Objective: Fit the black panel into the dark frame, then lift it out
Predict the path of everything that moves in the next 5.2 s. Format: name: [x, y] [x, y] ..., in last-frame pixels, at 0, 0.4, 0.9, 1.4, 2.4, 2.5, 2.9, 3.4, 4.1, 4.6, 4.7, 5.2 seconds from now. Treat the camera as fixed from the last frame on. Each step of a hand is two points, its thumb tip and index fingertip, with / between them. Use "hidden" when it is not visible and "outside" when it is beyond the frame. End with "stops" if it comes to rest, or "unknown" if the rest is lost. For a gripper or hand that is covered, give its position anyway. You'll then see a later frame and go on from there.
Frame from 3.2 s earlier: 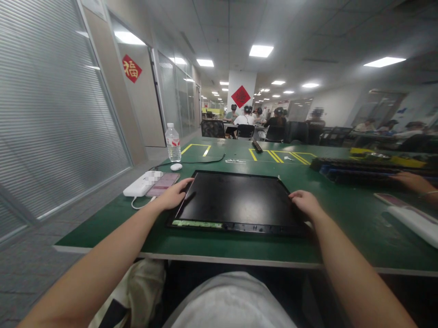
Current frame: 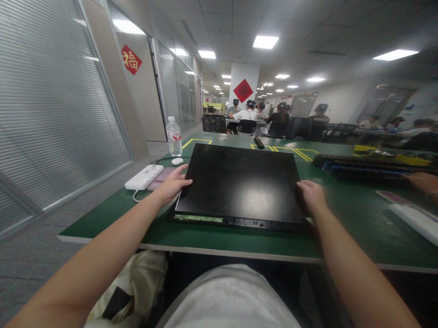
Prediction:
black flat panel: [242, 181] [243, 182] [243, 182] [244, 182] [241, 185] [241, 185] [241, 186] [240, 187] [240, 188] [240, 188] [239, 188] [232, 183]
left hand: [194, 183]/[193, 165] [194, 183]/[194, 166] [195, 183]/[194, 165] [196, 183]/[195, 166] [197, 184]/[197, 169] [198, 184]/[198, 170] [198, 186]/[199, 171] [199, 186]/[199, 173] [198, 186]/[198, 173] [197, 186]/[196, 173] [197, 184]/[196, 175] [184, 173]/[185, 166]
right hand: [297, 184]/[296, 186] [298, 183]/[297, 186] [298, 183]/[298, 186] [298, 184]/[297, 186] [295, 185]/[293, 187] [295, 185]/[293, 188] [295, 187]/[293, 190] [293, 188]/[292, 190] [292, 189]/[291, 191] [293, 189]/[292, 190] [294, 188]/[292, 187] [293, 185]/[291, 179]

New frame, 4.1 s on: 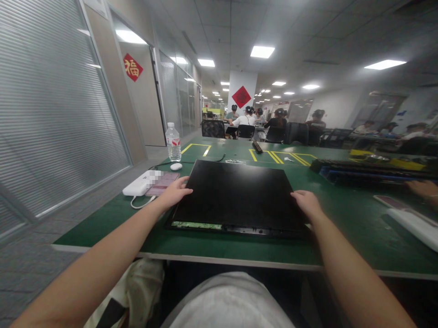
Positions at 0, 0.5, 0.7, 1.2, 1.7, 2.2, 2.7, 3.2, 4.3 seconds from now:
black flat panel: [239, 193] [239, 193] [238, 194] [231, 189] [229, 190] [232, 192] [235, 193] stops
left hand: [197, 192]/[198, 179] [196, 192]/[195, 179] [196, 190]/[195, 180] [183, 179]/[185, 172] [180, 179]/[183, 174] [189, 183]/[190, 177] [196, 186]/[194, 180] [195, 189]/[195, 181] [196, 190]/[193, 181]
right hand: [291, 194]/[290, 196] [292, 194]/[291, 195] [293, 193]/[291, 192] [292, 190]/[289, 184] [290, 190]/[287, 186] [292, 191]/[291, 190] [294, 192]/[292, 193] [294, 193]/[291, 193] [293, 195]/[290, 196]

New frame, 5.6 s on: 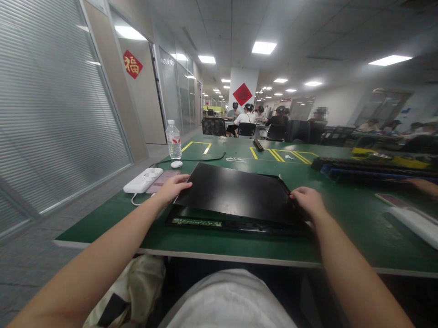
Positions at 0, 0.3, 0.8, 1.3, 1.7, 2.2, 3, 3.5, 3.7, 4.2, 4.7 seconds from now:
left hand: [196, 184]/[195, 179] [195, 188]/[194, 186] [195, 192]/[192, 189] [193, 194]/[191, 191] [194, 194]/[191, 191] [197, 201]/[199, 188] [189, 218]/[205, 195] [190, 216]/[205, 197] [196, 207]/[203, 194] [188, 192]/[194, 185] [192, 185]/[193, 175]
right hand: [294, 194]/[291, 197] [293, 193]/[291, 196] [293, 192]/[291, 194] [293, 192]/[290, 195] [292, 192]/[290, 195] [291, 192]/[289, 193] [283, 198]/[276, 195] [283, 198]/[277, 195] [284, 197]/[278, 193] [293, 198]/[289, 193] [291, 197]/[288, 193]

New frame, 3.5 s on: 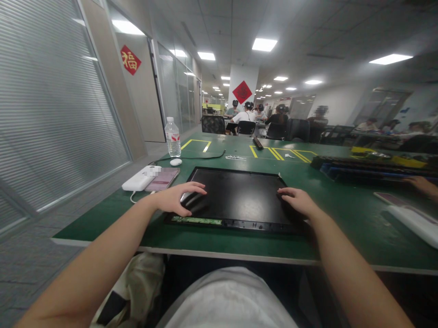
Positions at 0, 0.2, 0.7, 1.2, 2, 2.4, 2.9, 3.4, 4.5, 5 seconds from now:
black flat panel: [236, 194] [236, 194] [236, 195] [235, 191] [235, 191] [236, 189] [236, 187] [240, 184] [259, 178] hidden
left hand: [189, 214]/[205, 195] [195, 205]/[203, 192] [188, 190]/[193, 183] [191, 183]/[192, 173] [195, 185]/[196, 176] [196, 182]/[196, 172] [196, 182]/[198, 169] [196, 180]/[199, 162] [196, 178]/[195, 173] [199, 189]/[199, 184]
right hand: [282, 197]/[277, 193] [284, 195]/[278, 192] [292, 196]/[289, 191] [291, 196]/[288, 192] [290, 196]/[287, 192] [289, 194]/[288, 190] [289, 194]/[288, 189] [291, 188]/[288, 191] [309, 182]/[308, 181] unknown

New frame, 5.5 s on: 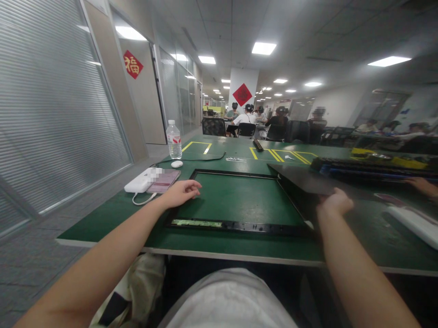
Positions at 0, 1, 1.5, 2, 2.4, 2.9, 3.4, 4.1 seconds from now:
black flat panel: hidden [313, 184] [311, 183] [309, 180] [293, 174] [255, 181] [238, 182] [230, 181]
left hand: [200, 194]/[202, 190] [201, 194]/[202, 191] [201, 194]/[202, 192] [191, 168]/[199, 180] [185, 165]/[196, 176] [186, 170]/[195, 174] [186, 175]/[190, 167] [182, 173]/[186, 163]

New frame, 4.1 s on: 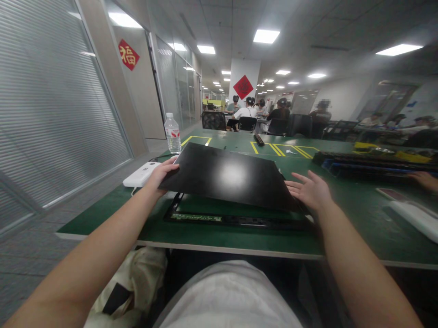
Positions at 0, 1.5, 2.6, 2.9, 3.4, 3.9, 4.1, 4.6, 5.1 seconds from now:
black flat panel: [229, 176] [234, 185] [236, 187] [236, 188] [236, 187] [236, 186] [235, 185] [237, 190] [237, 191]
left hand: [181, 167]/[185, 157] [190, 179]/[187, 173] [195, 185]/[190, 175] [196, 185]/[190, 176] [196, 185]/[191, 176] [195, 177]/[190, 174] [195, 178]/[191, 173] [194, 188]/[190, 184] [194, 189]/[190, 186]
right hand: [305, 173]/[291, 174] [301, 177]/[295, 179] [295, 179]/[293, 179] [295, 179]/[292, 181] [294, 186]/[292, 185] stops

